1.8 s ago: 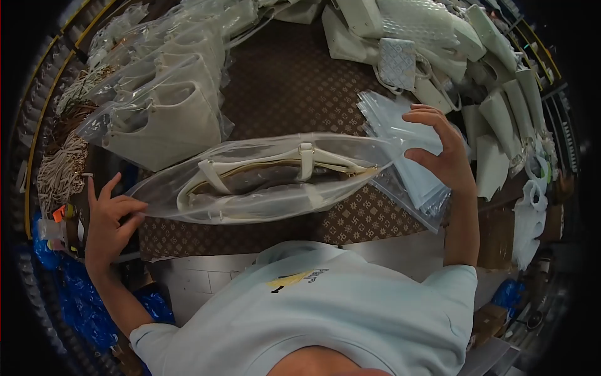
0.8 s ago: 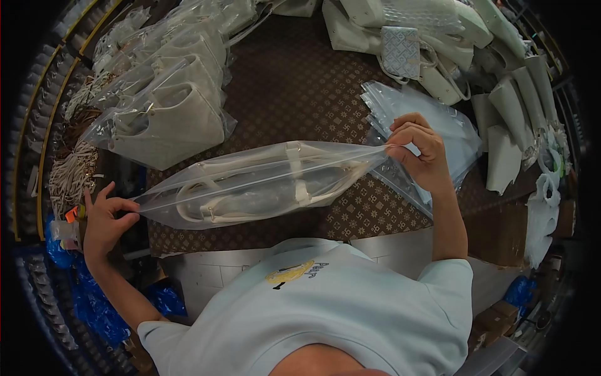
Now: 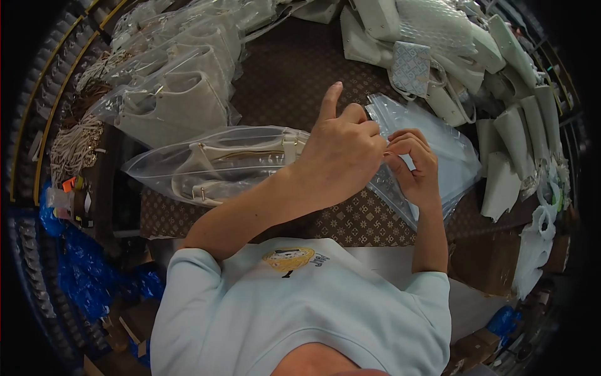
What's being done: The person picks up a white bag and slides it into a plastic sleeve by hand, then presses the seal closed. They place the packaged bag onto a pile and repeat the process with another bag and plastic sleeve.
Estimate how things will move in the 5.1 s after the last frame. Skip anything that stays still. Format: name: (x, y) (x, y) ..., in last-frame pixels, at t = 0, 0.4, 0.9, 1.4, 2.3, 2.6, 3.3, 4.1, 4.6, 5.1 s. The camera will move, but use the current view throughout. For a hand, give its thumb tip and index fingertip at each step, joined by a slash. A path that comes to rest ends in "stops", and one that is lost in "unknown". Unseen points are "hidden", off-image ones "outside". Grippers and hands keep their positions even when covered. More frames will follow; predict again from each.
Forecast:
white handbag: (244, 171) (235, 173) (252, 187) (257, 185) (254, 188) (246, 188) (240, 188) (222, 203) (203, 208) (210, 199)
clear plastic zip sleeve: (239, 164) (232, 164) (250, 178) (262, 175) (261, 177) (252, 180) (241, 174) (229, 193) (206, 199) (212, 195)
left hand: (373, 154)/(369, 152) (330, 155)/(324, 155) (226, 171)/(223, 175) (194, 168)/(188, 161) (197, 160)/(191, 161) (174, 154)/(167, 156) (185, 160)/(172, 143) (185, 140)/(186, 134) (144, 151)/(141, 148) (154, 177)/(143, 149)
right hand: (384, 157)/(392, 154) (384, 157)/(393, 156) (386, 164)/(395, 164) (407, 173)/(412, 172) (398, 178)/(396, 170) (395, 187)/(395, 181) (228, 107)/(211, 131) (191, 158)/(194, 133) (188, 153)/(201, 153) (229, 169)/(213, 163)

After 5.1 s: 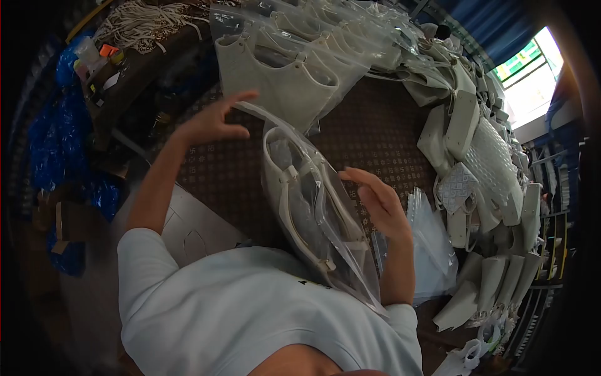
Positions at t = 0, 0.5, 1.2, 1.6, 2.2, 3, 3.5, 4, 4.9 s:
white handbag: (315, 207) (285, 172) (241, 111) stops
clear plastic zip sleeve: (319, 205) (285, 172) (237, 102) stops
white handbag: (532, 214) (532, 214) (532, 214) (532, 214) (526, 277) (504, 224) (344, 195) (345, 205) (368, 238)
left hand: (245, 133)/(253, 96) (219, 109)/(225, 100) (189, 137)/(177, 127) (319, 233)/(323, 211) (325, 220)/(318, 206) (418, 223)/(409, 209) (307, 173)/(297, 160) (310, 152)/(297, 145) (354, 184)/(345, 162)
right hand: (353, 197)/(346, 183) (322, 230)/(326, 218) (324, 179)/(334, 165) (450, 276)/(448, 274) (519, 303)/(516, 304) (502, 240)/(497, 241) (310, 275)/(306, 266) (378, 223)/(378, 224) (418, 252)/(418, 253)

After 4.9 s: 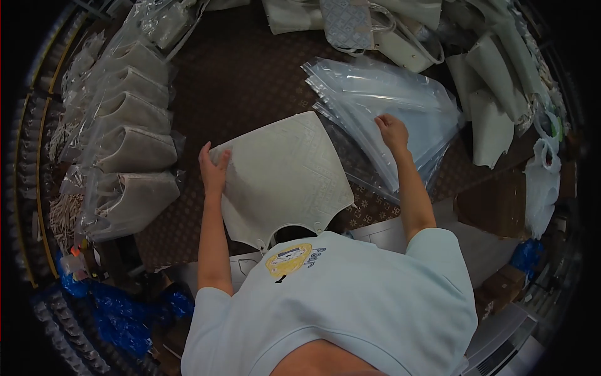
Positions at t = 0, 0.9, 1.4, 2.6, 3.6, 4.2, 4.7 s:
white handbag: (284, 179) (239, 183) stops
clear plastic zip sleeve: (390, 111) (246, 154) (252, 160) (254, 155) (253, 158) (252, 158) (245, 161)
left hand: (228, 151)/(207, 143) (222, 216)/(226, 211) (258, 249)/(265, 253) (277, 187)/(272, 169) (270, 180)/(271, 176) (270, 182)/(270, 179) (257, 185)/(255, 182)
right hand: (374, 121)/(377, 122) (318, 212)/(321, 218) (314, 172)/(310, 171) (285, 159)/(286, 168) (279, 173)/(280, 177) (281, 173)/(281, 179) (279, 173)/(281, 166)

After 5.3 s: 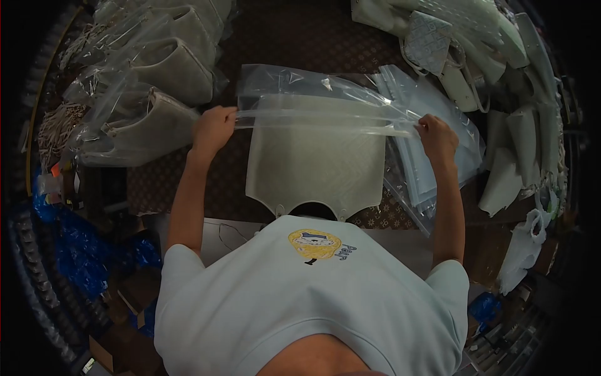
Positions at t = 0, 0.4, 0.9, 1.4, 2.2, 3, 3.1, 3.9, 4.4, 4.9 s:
white handbag: (316, 155) (316, 155) (316, 155) (320, 144) (318, 147) (292, 145) (290, 154) (305, 125) (307, 150) (315, 150)
clear plastic zip sleeve: (324, 102) (332, 76) (322, 34) (314, 66) (316, 108) (303, 122) (301, 130) (314, 97) (296, 136) (312, 138)
left hand: (233, 114)/(231, 112) (230, 58)/(228, 60) (245, 73)/(247, 70) (251, 100)/(253, 114) (246, 149)/(249, 145) (144, 109)/(162, 89) (142, 124)/(160, 103) (197, 141)/(193, 94) (137, 144)/(131, 141) (143, 155)/(142, 142)
right hand: (419, 126)/(423, 125) (439, 94)/(442, 93) (409, 86)/(403, 82) (380, 119)/(372, 124) (387, 162)/(384, 158) (469, 102)/(462, 127) (467, 112)/(463, 135) (448, 109)/(447, 101) (456, 126)/(460, 123) (448, 137)/(452, 123)

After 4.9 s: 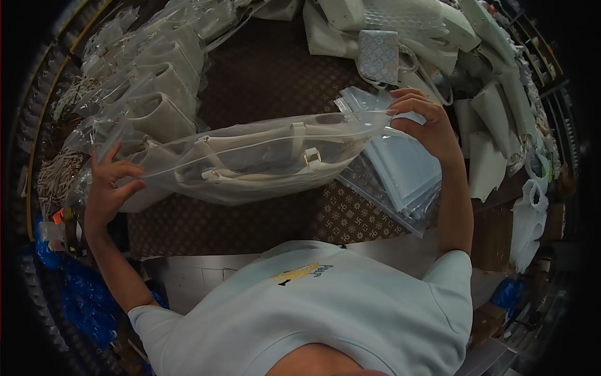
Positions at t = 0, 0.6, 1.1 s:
left hand: (143, 187)/(141, 177) (242, 136)/(222, 98) (383, 113)/(379, 112)
right hand: (391, 128)/(390, 115) (386, 119)/(392, 116) (389, 116)/(395, 113)

